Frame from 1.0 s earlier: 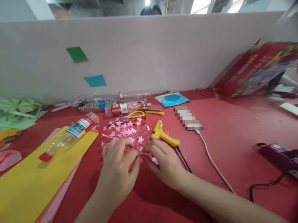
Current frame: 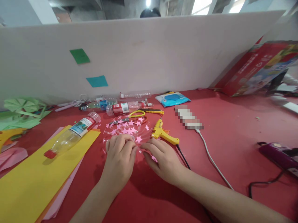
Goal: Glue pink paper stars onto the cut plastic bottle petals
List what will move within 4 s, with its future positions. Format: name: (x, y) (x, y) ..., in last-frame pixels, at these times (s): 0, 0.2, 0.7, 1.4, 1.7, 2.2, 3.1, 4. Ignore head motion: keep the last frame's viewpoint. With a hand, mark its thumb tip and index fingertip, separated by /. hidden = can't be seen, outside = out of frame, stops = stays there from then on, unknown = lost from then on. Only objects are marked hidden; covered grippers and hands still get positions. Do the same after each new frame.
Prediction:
left hand: (134, 146)/(136, 149) (135, 146)/(136, 149) (136, 151)/(139, 152) (118, 138)/(122, 136) (125, 145)/(126, 143) (138, 154)/(138, 145) (143, 166)/(145, 171) (143, 164)/(147, 168)
right hand: (145, 151)/(139, 149) (145, 151)/(139, 149) (143, 151)/(140, 152) (146, 156)/(140, 152) (143, 156)/(137, 150) (159, 152)/(155, 154) (156, 158)/(151, 161) (154, 164)/(152, 169)

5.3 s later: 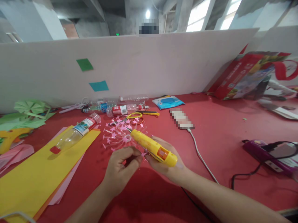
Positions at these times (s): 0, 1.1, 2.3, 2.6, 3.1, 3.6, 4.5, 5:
yellow hot glue gun: (153, 147) (153, 153) (152, 153) (153, 152) (165, 129) (153, 129) stops
pink paper star: (143, 155) (123, 139) (123, 140) (123, 140) (129, 144) (140, 153) (133, 143) (137, 147)
left hand: (139, 156)/(141, 164) (121, 140)/(123, 146) (120, 141)/(122, 146) (120, 141)/(122, 146) (126, 145)/(128, 151) (136, 151)/(136, 161) (130, 148)/(132, 144) (131, 146)/(134, 146)
right hand: (147, 156)/(148, 156) (147, 159)/(158, 166) (146, 160)/(158, 163) (146, 160)/(158, 163) (156, 134)/(159, 137) (159, 134)/(155, 126) (149, 149)/(145, 153) (143, 147)/(142, 151)

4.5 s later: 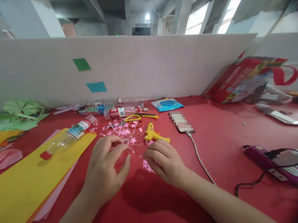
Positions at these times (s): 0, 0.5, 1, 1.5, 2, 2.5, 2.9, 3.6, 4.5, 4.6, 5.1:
pink paper star: (131, 149) (135, 154) (136, 155) (137, 155) (136, 155) (136, 155) hidden hidden hidden hidden hidden
left hand: (127, 155)/(129, 150) (129, 153)/(132, 152) (129, 154)/(134, 149) (131, 154)/(135, 151) (130, 154)/(135, 154) stops
right hand: (148, 156)/(143, 161) (142, 153)/(141, 159) (141, 155)/(139, 159) (141, 154)/(140, 159) (141, 153)/(139, 157) (139, 153)/(138, 157) (139, 153)/(138, 157) (139, 153)/(138, 158) (138, 152)/(136, 156) stops

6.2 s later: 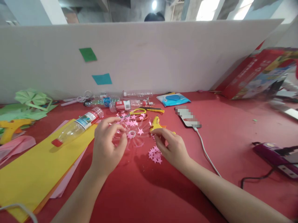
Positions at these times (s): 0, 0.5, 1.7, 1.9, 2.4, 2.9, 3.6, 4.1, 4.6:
yellow hot glue gun: (159, 127) (159, 127) (159, 127) (159, 127) (159, 127) (157, 127) (169, 130) (162, 141) (161, 141)
pink paper star: hidden hidden hidden hidden (150, 150) (135, 137) (128, 132) stops
left hand: (123, 133)/(124, 133) (110, 120)/(112, 117) (132, 137)/(135, 134) (132, 136)/(135, 133) (147, 152)/(148, 153) (133, 138)/(134, 142) (127, 133)/(128, 136) (128, 132)/(129, 135) (128, 132)/(128, 138)
right hand: (157, 137)/(151, 136) (148, 144)/(142, 143) (152, 154)/(155, 157) (154, 152)/(152, 154) (155, 149)/(154, 153) (161, 132)/(161, 128) (161, 139)/(159, 138) (155, 149)/(154, 150) (154, 149)/(154, 152)

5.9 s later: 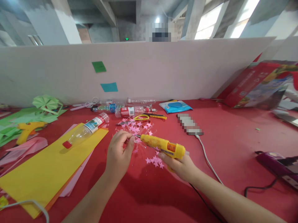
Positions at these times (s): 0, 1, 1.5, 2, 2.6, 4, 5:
yellow hot glue gun: (163, 146) (163, 146) (168, 130) (165, 132) stops
pink paper star: (134, 137) (135, 137) (138, 139) (143, 146) (140, 144) (146, 147) (145, 143)
left hand: (134, 137)/(134, 142) (133, 138)/(134, 140) (134, 138)/(136, 142) (140, 144)/(141, 152) (139, 148)/(142, 142) (142, 148)/(146, 147) (141, 144)/(142, 146)
right hand: (157, 153)/(164, 159) (156, 155)/(164, 160) (169, 138)/(170, 137) (157, 145)/(153, 143) (160, 144)/(157, 148) (149, 146)/(149, 149) (153, 144)/(149, 146)

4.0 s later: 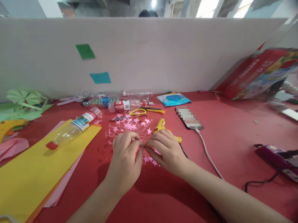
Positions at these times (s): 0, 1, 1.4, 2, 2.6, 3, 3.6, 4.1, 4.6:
cut plastic bottle flower with pink stars: (130, 133) (130, 133) (130, 132) (132, 134) (127, 125) stops
left hand: (138, 147)/(144, 147) (138, 142)/(138, 145) (139, 143)/(139, 143) (115, 124)/(109, 116) (114, 118)/(112, 117) (112, 116)/(110, 115) (110, 119)/(110, 115) (98, 120)/(100, 117) (101, 123)/(102, 120)
right hand: (147, 146)/(146, 149) (151, 143)/(147, 145) (152, 145)/(147, 146) (153, 127)/(155, 120) (139, 121)/(139, 115) (135, 128)/(137, 118) unknown

